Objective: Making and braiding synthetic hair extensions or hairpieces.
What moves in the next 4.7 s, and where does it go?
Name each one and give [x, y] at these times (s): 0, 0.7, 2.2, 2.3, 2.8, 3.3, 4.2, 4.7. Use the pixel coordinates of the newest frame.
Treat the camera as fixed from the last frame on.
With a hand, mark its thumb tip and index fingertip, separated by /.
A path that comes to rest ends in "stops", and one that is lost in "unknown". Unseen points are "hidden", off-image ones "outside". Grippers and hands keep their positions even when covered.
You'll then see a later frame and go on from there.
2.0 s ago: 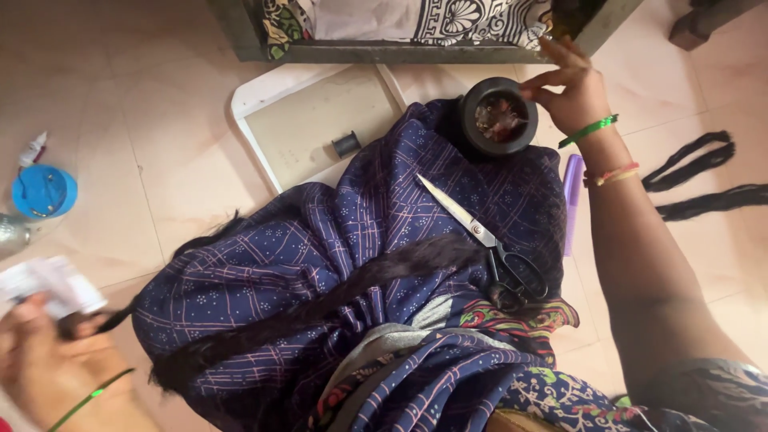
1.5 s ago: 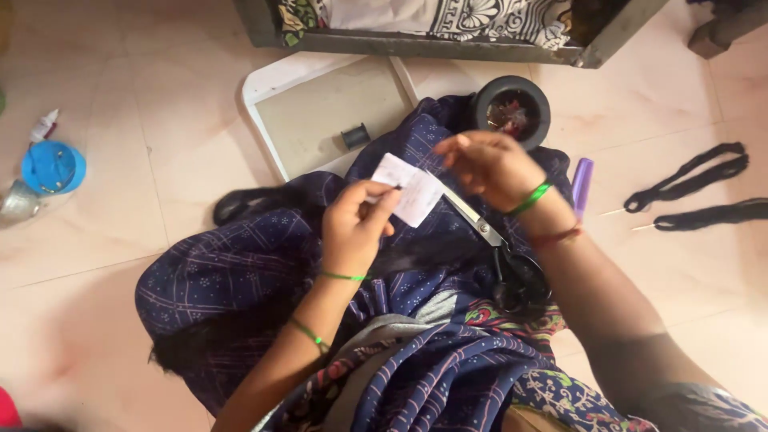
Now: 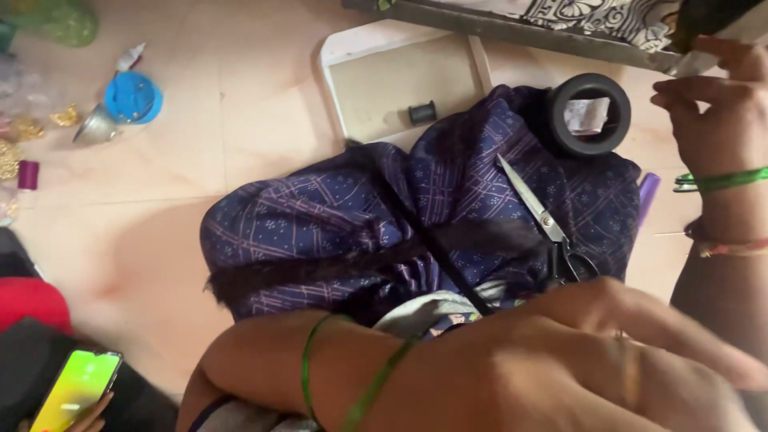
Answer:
thin black hair strand: [420, 234] [426, 187] [423, 192] [426, 192] [436, 199] [477, 194] [503, 169] [506, 120]
left hand: [623, 361]/[649, 353] [470, 176]/[474, 166] [460, 181]/[458, 181] [459, 183]/[457, 181] [465, 184]/[465, 179] [475, 197]/[476, 191] [477, 201]/[475, 197] [464, 145]/[466, 167]
right hand: [657, 102]/[664, 90] [529, 185]/[516, 143] [492, 202]/[494, 193] [484, 206]/[486, 198] [481, 208]/[483, 200] [491, 199]/[496, 183] [635, 97]/[628, 110] [580, 94]/[569, 88]

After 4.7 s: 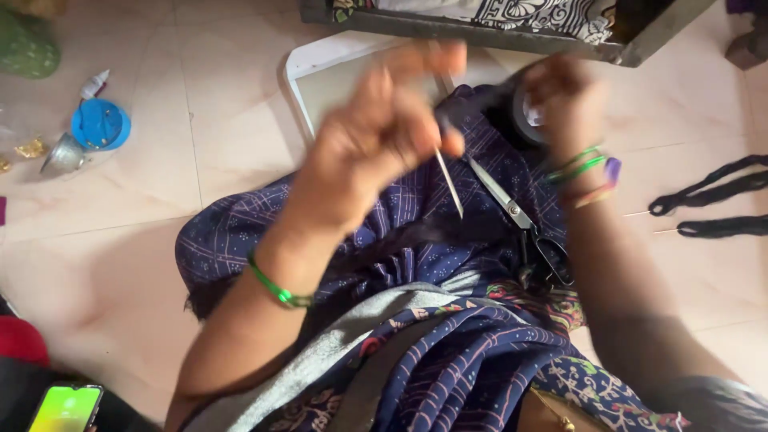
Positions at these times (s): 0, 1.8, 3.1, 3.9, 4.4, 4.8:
thick black hair bundle: [354, 262] [354, 262] [397, 187] [438, 180] [375, 170] [375, 181]
left hand: [421, 124]/[428, 146] [302, 162]/[313, 169] [264, 260]/[268, 246] [390, 219]/[379, 196] [355, 106]/[346, 164] [380, 112]/[364, 110]

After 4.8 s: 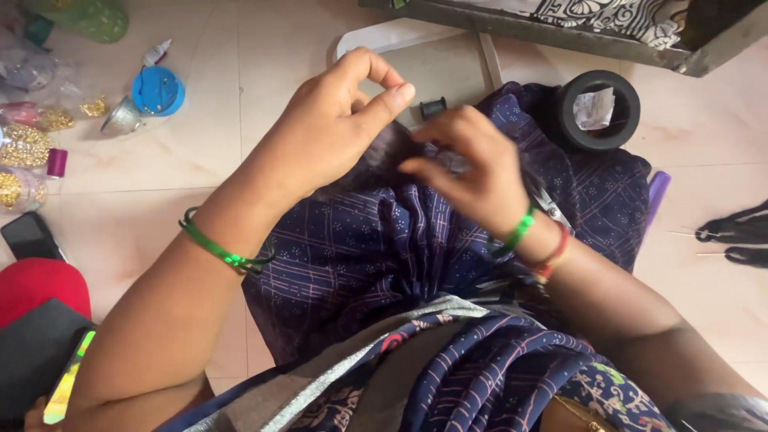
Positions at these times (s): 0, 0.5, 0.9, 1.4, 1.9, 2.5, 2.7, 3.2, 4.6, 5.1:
thick black hair bundle: [384, 158] [396, 146] [420, 143] [400, 148] [418, 145] [404, 134] [412, 148] [424, 147] [433, 122] [497, 110]
thin black hair strand: hidden hidden hidden hidden [500, 102] [440, 86] [475, 99] [415, 95] [391, 46] [268, 31]
left hand: [401, 94]/[386, 91] [367, 110]/[351, 79] [377, 114]/[361, 99] [397, 100]/[384, 73] [379, 98]/[366, 86] [403, 78]/[389, 64] [382, 104]/[378, 84] [434, 98]/[424, 89] outside/[362, 20] [229, 10]/[241, 19]
right hand: [421, 150]/[430, 132] [469, 112]/[462, 112] [536, 105]/[531, 91] [478, 115]/[472, 113] [639, 90]/[634, 90] [497, 97]/[488, 101] [627, 82]/[620, 88] [437, 124]/[421, 89] [504, 183]/[492, 199] unknown

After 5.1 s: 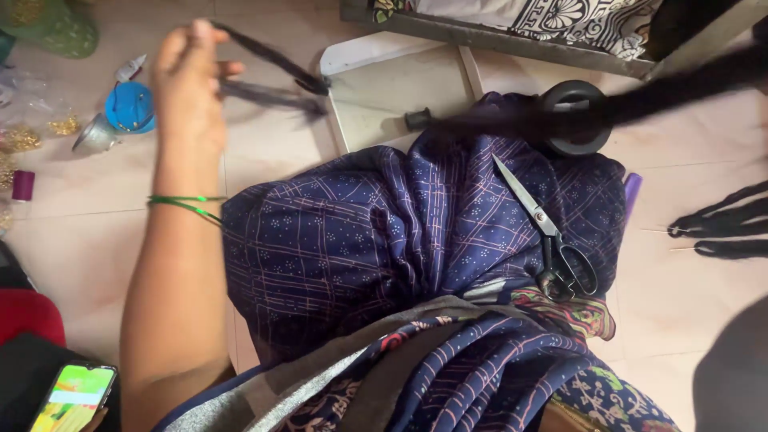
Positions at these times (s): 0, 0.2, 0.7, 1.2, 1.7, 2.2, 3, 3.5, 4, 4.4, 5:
purple comb: [629, 206] [629, 206] [629, 206] [629, 206] [629, 206] [629, 206] [629, 206] [629, 206] [661, 206] [640, 143] [574, 182]
thick black hair bundle: [467, 121] [496, 115] [587, 95] [321, 222] [377, 222] stops
thin black hair strand: [246, 50] [210, 65] [202, 136] [191, 224] [374, 129] [356, 132] [603, 185] [626, 178] [595, 191] [594, 194] [544, 198]
left hand: [206, 32]/[219, 40] [166, 57]/[169, 64] [398, 41]/[413, 55] [175, 238]/[186, 246] [391, 125]/[383, 123] [261, 130]/[261, 135] [549, 182]/[543, 168] [573, 189]/[562, 200] [556, 204]/[549, 211] [541, 206]/[529, 215] [507, 194]/[495, 205]

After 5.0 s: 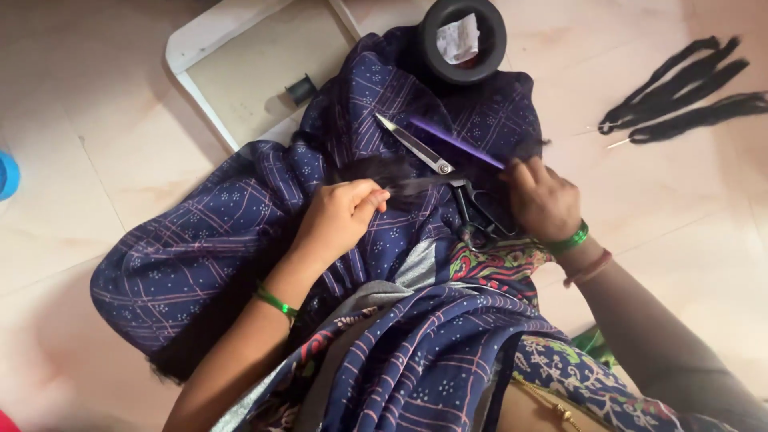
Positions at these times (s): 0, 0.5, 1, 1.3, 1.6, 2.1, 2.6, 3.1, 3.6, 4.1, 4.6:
black-handled scissors: [448, 172] [448, 172] [448, 172] [448, 172] [448, 172] [448, 172] [448, 172] [448, 172] [448, 172] [448, 172] [489, 201]
purple comb: [462, 145] [541, 107] [538, 94] [502, 106] [560, 106] [532, 140] stops
thin black hair strand: [422, 184] [423, 182] [428, 164] [419, 170] [425, 167] [346, 182] [200, 212] [267, 158] [292, 166] [257, 157] [253, 157]
left hand: [383, 193]/[378, 206] [377, 185]/[374, 195] [377, 191]/[371, 203] [376, 189]/[370, 201] [366, 192]/[362, 203] [342, 171]/[338, 181] [68, 262]/[86, 268] [265, 173]/[233, 135] [286, 168]/[276, 171] [275, 145]/[265, 143] [246, 136]/[238, 142]
right hand: [534, 159]/[528, 155] [542, 155]/[536, 154] [545, 144]/[543, 145] [532, 149]/[531, 151] [561, 146]/[554, 148] [376, 172]/[365, 154] [327, 158]/[326, 167] [269, 161]/[265, 160] [319, 149]/[320, 149] [482, 236]/[482, 211] [518, 243]/[512, 227]

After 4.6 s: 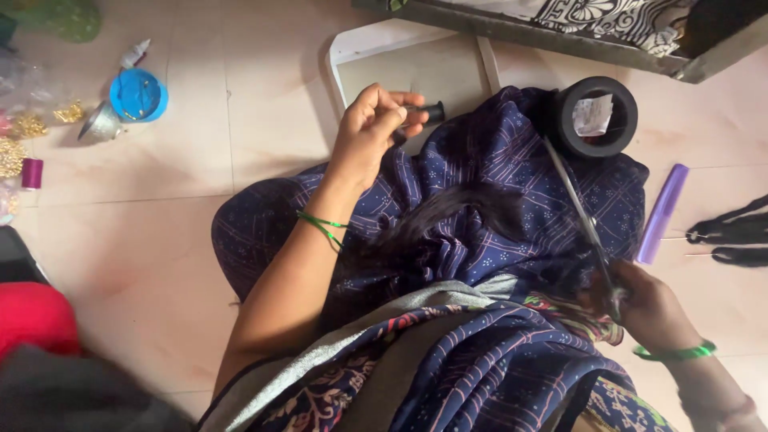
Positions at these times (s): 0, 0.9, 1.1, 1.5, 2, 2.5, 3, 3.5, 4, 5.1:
black-handled scissors: [594, 240] [507, 193] [577, 226] [560, 230] stops
thin black hair strand: [400, 132] [393, 130] [385, 107] [380, 116] [369, 123] [434, 131] [422, 134] [417, 134] [414, 137] [416, 157]
small white paper packet: [592, 115] [592, 115] [592, 115] [592, 115] [605, 102] [618, 89] hidden hidden hidden [581, 93]
left hand: [402, 112]/[394, 116] [393, 104]/[387, 110] [401, 96]/[392, 94] [399, 104]/[390, 103] [373, 117]/[365, 115] [452, 124]/[443, 120] [438, 130]/[430, 126] [435, 129]/[426, 126] [434, 131]/[427, 128] [520, 263]/[538, 269]
right hand: [596, 293]/[593, 276] [512, 249]/[516, 237] [582, 275]/[584, 264] [636, 197]/[627, 188] [581, 117]/[571, 102] [636, 87]/[635, 53] [574, 97]/[583, 97] [581, 97]/[593, 94] [577, 95]/[588, 90] [609, 101]/[607, 86]

